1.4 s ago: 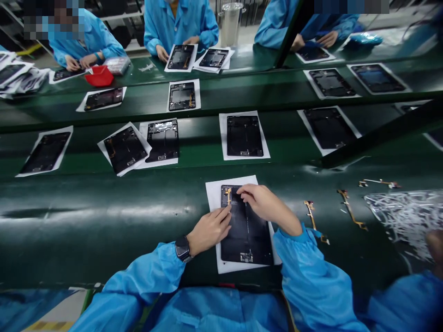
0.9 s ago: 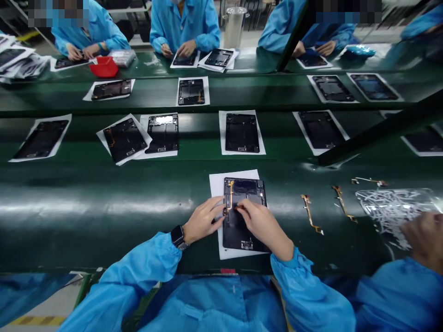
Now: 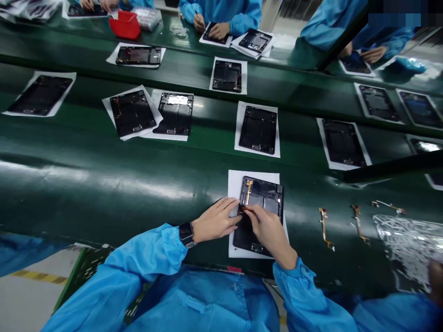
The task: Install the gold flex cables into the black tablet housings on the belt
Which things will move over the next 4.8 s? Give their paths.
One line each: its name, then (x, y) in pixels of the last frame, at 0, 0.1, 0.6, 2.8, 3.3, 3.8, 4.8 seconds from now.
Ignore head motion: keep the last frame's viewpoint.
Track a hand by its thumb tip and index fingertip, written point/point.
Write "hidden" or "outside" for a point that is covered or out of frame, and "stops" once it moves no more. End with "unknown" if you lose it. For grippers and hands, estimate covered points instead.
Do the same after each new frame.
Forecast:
black tablet housing on white sheet: (258, 216) (259, 215) (259, 216) (272, 133) stops
gold flex cable: (248, 195) (248, 194) (248, 194) (257, 121) stops
black tablet housing on white sheet: (174, 114) (174, 114) (174, 114) hidden (139, 106) (196, 160) (251, 221)
gold flex cable: (325, 229) (325, 229) (325, 229) (325, 229) (310, 219) (296, 209) (312, 243)

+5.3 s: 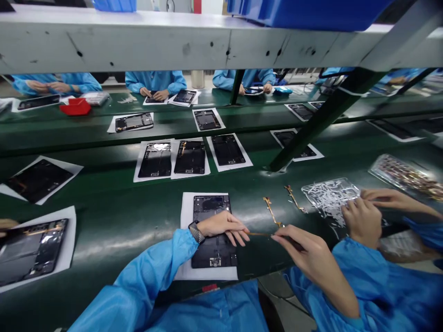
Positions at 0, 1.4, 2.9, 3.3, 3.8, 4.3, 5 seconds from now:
gold flex cable: (260, 234) (244, 223) (201, 210) stops
left hand: (246, 228)/(249, 234) (247, 245)/(248, 226) (197, 223)/(201, 220) (198, 226)/(202, 223) (198, 225)/(201, 223) (200, 228)/(202, 226) (202, 230)/(203, 224)
right hand: (277, 238)/(274, 240) (253, 214)/(248, 213) (201, 201)/(205, 197) (200, 204)/(203, 197) (200, 202)/(204, 196) (200, 202)/(206, 196) (204, 197)/(206, 195)

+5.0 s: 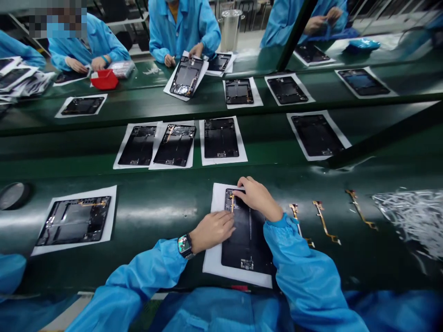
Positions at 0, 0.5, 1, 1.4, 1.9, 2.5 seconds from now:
left hand: (234, 228)/(234, 221) (227, 234)/(233, 227) (223, 246)/(227, 233) (223, 246)/(227, 233) (224, 246)/(227, 234) (222, 250)/(226, 236)
right hand: (236, 190)/(239, 188) (249, 222)/(247, 223) (232, 225)/(230, 224) (231, 225)/(230, 223) (226, 224)/(226, 224) (228, 224)/(228, 226)

